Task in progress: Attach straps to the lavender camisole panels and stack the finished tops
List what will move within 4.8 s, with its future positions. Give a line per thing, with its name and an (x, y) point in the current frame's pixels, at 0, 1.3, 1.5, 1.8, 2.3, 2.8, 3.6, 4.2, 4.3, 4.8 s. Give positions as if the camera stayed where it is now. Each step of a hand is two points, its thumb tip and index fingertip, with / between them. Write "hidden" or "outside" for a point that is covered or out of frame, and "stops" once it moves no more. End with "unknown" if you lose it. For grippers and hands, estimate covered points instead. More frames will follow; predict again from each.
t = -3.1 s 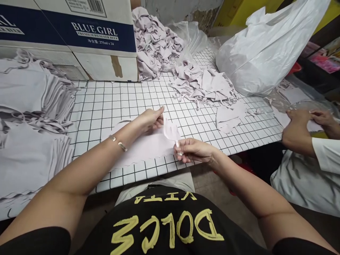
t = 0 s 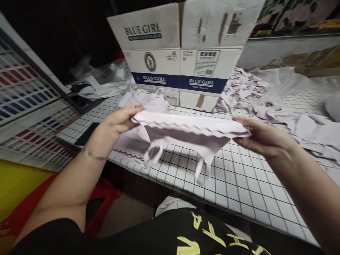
lavender camisole top: (189, 135) (145, 137) stops
lavender camisole top: hidden (339, 135) outside outside (229, 166) (224, 169) (232, 162) (244, 127) (231, 158) (225, 176)
left hand: (145, 109)/(143, 110) (220, 117)/(214, 116) (257, 123)/(252, 121) (338, 129)/(320, 103) (200, 159)/(198, 155) (211, 162)/(207, 161) (193, 146)/(195, 146) (198, 127)/(199, 125) (191, 153)/(193, 152) (200, 142)/(193, 145)
right hand: (234, 121)/(234, 119) (308, 123)/(314, 126) (334, 118)/(338, 122) outside (282, 186)/(288, 196) (244, 176)/(247, 174) (287, 174)/(290, 172) (303, 143)/(305, 139) (287, 178)/(288, 174) (234, 206)/(227, 178)

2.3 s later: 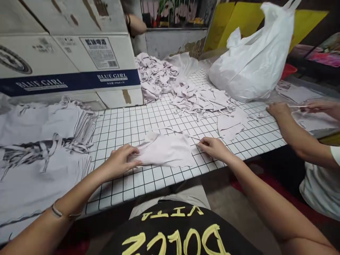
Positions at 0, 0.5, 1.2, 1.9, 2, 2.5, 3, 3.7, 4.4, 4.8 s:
lavender camisole top: (164, 150) (163, 154) (165, 145) (159, 112) (164, 141) (164, 160) (162, 161) (158, 159) stops
left hand: (138, 159)/(137, 154) (151, 154)/(148, 155) (130, 148)/(133, 146) (123, 127)/(123, 125) (130, 156)/(132, 154) (135, 140)/(131, 147) (154, 151)/(154, 146) (135, 133)/(143, 133) (143, 152)/(143, 155) (149, 157)/(145, 159)
right hand: (197, 144)/(203, 148) (178, 150)/(180, 147) (198, 134)/(199, 132) (198, 109)/(197, 106) (200, 136)/(199, 134) (176, 181)/(166, 160) (132, 129)/(136, 124) (151, 139)/(146, 131) (149, 127)/(147, 126) (139, 118)/(141, 116)

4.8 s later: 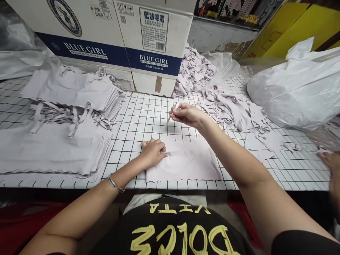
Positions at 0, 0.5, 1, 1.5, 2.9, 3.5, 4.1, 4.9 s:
lavender camisole top: (182, 160) (177, 162) (178, 162) (178, 162) (178, 163) (182, 162) (191, 160) (186, 159)
left hand: (167, 154)/(164, 154) (170, 154)/(167, 157) (171, 153)/(163, 158) (170, 154)/(164, 158) (168, 154)/(164, 158) (170, 190)/(175, 169) (195, 166)/(196, 160) (219, 191)/(225, 178)
right hand: (172, 112)/(174, 110) (175, 146)/(182, 140) (166, 151)/(174, 148) (167, 152)/(174, 149) (167, 154)/(174, 152) (162, 117)/(164, 114) (206, 135)/(209, 134) (204, 110)/(208, 110)

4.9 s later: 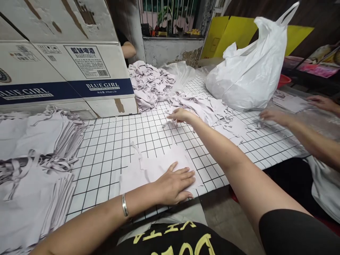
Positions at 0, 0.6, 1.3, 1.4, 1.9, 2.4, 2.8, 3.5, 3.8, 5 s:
lavender camisole top: (159, 174) (161, 177) (159, 182) (158, 181) (157, 182) (157, 179) (158, 180) (158, 176) stops
left hand: (193, 199)/(199, 181) (177, 144)/(180, 148) (184, 135)/(185, 137) (183, 135)/(184, 138) (180, 132)/(181, 132) (178, 131)/(179, 129) (169, 148)/(165, 139) (166, 167)/(164, 166) (168, 163)/(168, 166) (165, 165)/(165, 169)
right hand: (167, 118)/(172, 117) (166, 107)/(169, 108) (181, 146)/(178, 142) (175, 154)/(171, 151) (178, 168)/(180, 166) (177, 166)/(176, 167) (184, 151)/(179, 157) (169, 155)/(171, 153) (167, 155)/(173, 149) (166, 163)/(173, 157)

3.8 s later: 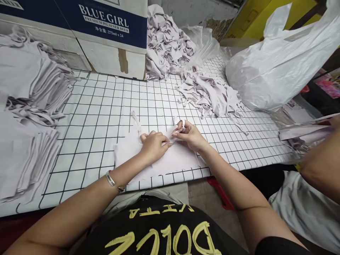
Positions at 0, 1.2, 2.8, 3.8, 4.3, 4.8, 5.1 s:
lavender camisole top: hidden hidden hidden hidden (211, 80) (242, 46) (234, 54)
right hand: (175, 135)/(180, 130) (171, 143)/(179, 138) (41, 29)/(49, 28) outside (210, 76)/(212, 71) outside outside

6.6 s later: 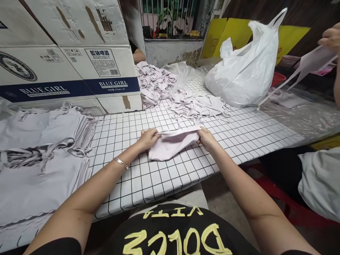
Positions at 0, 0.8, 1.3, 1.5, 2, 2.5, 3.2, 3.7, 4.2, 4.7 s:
lavender camisole top: (173, 142) (165, 124) (161, 121) (161, 121) (168, 125) (172, 129) (152, 145) (153, 145) (146, 142) (114, 79)
left hand: (161, 134)/(159, 136) (138, 130)/(138, 124) (138, 113)/(136, 114) (135, 108)/(137, 110) (147, 127)/(152, 130) unknown
right hand: (195, 129)/(194, 130) (192, 121)/(196, 118) (191, 115)/(193, 113) (187, 110)/(185, 113) (204, 92)/(193, 97) (201, 104)/(201, 111) (166, 176)/(157, 175) (158, 127)/(157, 127) (137, 126)/(138, 126) (107, 11)/(104, 7)

